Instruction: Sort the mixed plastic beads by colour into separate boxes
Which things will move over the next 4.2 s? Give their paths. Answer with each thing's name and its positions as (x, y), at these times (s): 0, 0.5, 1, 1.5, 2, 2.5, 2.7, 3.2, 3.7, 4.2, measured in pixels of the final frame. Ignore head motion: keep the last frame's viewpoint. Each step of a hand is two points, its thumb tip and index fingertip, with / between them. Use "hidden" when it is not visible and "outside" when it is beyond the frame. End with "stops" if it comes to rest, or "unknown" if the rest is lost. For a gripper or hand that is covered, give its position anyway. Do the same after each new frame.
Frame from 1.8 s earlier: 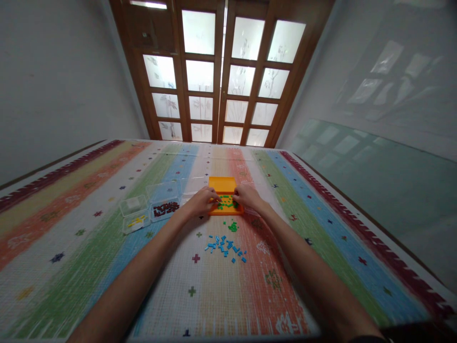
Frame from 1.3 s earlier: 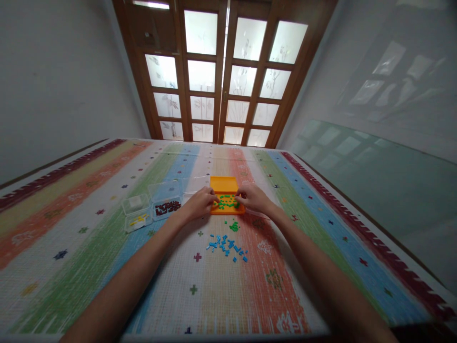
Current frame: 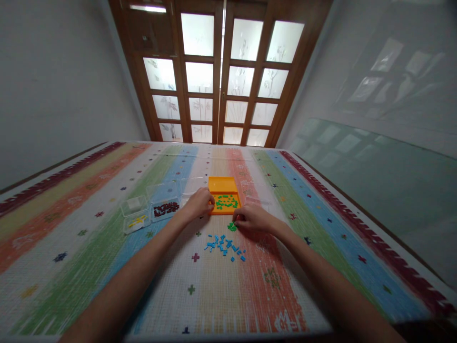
left hand: (210, 205)/(214, 208) (210, 203)/(214, 206) (208, 193)/(214, 195) (223, 214)/(228, 215) (226, 225)/(231, 229) (224, 227)/(230, 230) (224, 227)/(226, 230) (215, 207)/(218, 207) stops
right hand: (239, 223)/(233, 224) (240, 223)/(234, 224) (238, 223)/(236, 224) (241, 224)/(237, 225) (241, 224)/(236, 226) (239, 225)/(235, 227) (238, 224)/(236, 226) (237, 219)/(238, 220) (229, 200)/(229, 200) (227, 199)/(228, 200)

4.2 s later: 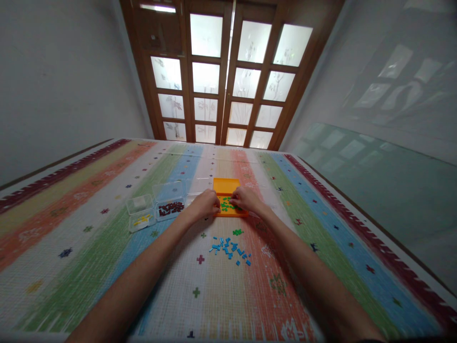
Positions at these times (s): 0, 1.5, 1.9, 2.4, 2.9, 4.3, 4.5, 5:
green beads: (238, 232) (238, 232) (238, 234) (237, 206) (234, 205) hidden hidden hidden
left hand: (217, 210)/(219, 210) (228, 231)/(230, 233) (222, 230)/(226, 235) (223, 231)/(226, 235) stops
right hand: (232, 201)/(232, 202) (243, 234)/(241, 235) (243, 235)/(241, 233) (238, 211)/(238, 209) (236, 210)/(237, 212) (242, 235)/(236, 234) stops

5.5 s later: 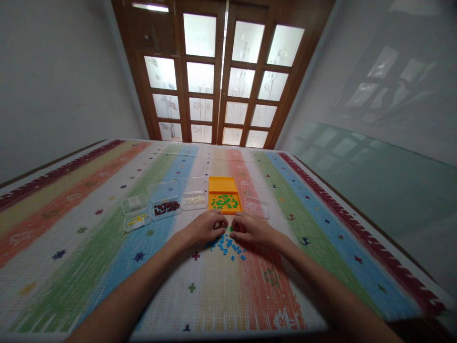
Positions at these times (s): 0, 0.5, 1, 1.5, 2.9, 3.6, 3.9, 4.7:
left hand: (222, 230)/(225, 232) (224, 229)/(225, 232) (226, 229)/(227, 232) (222, 227)/(220, 230) (222, 226)/(221, 229) (222, 227)/(222, 229) (221, 215)/(223, 215) (224, 207)/(223, 209)
right hand: (233, 234)/(235, 234) (233, 232)/(235, 233) (235, 233)/(233, 234) (234, 233)/(230, 234) (240, 228)/(237, 231) (236, 197)/(236, 200) (240, 197)/(238, 200) (242, 215)/(237, 216)

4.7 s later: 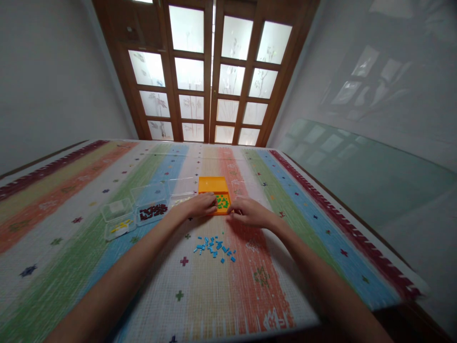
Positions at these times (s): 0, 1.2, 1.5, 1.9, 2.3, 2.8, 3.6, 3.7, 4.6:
left hand: (215, 208)/(213, 210) (211, 205)/(215, 210) (212, 203)/(214, 206) (203, 207)/(206, 208) (199, 221)/(201, 222) (199, 224)/(202, 226) (203, 224)/(204, 218) (203, 222)/(204, 216) (200, 226)/(202, 226)
right hand: (233, 215)/(227, 216) (229, 235)/(225, 236) (228, 234)/(223, 236) (228, 232)/(224, 234) (228, 205)/(226, 206) (227, 202)/(225, 204) (230, 211)/(230, 212) (231, 209)/(230, 210) (253, 216)/(252, 218)

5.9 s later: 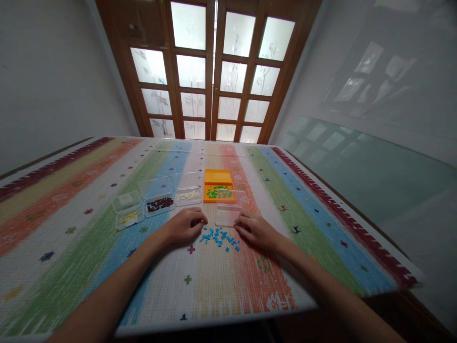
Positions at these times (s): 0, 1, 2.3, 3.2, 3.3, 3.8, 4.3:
left hand: (201, 225)/(207, 228) (218, 210)/(221, 212) (203, 222)/(207, 223) (204, 230)/(206, 231) (203, 230)/(205, 232) (201, 230)/(205, 231) (203, 228)/(201, 229)
right hand: (238, 228)/(238, 232) (220, 229)/(215, 233) (220, 226)/(216, 229) (244, 214)/(240, 217) (244, 214)/(240, 217) (243, 218)/(241, 221) (243, 219)/(240, 222)

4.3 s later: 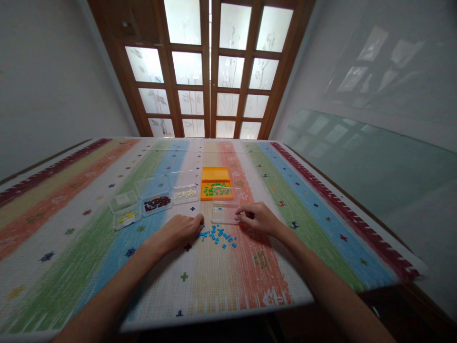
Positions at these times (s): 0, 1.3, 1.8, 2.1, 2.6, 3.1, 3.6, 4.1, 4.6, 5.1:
left hand: (200, 226)/(199, 226) (226, 214)/(228, 213) (218, 211)/(221, 213) (212, 212)/(214, 215) (210, 212)/(216, 213) (200, 235)/(203, 238) (198, 239)/(199, 238) stops
right hand: (239, 216)/(237, 219) (233, 223)/(228, 214) (233, 225)/(232, 216) (233, 225)/(229, 212) (243, 239)/(236, 238) (238, 234)/(234, 236) (237, 214)/(233, 216) (234, 215)/(230, 216) (209, 237)/(207, 235) (210, 238)/(208, 236)

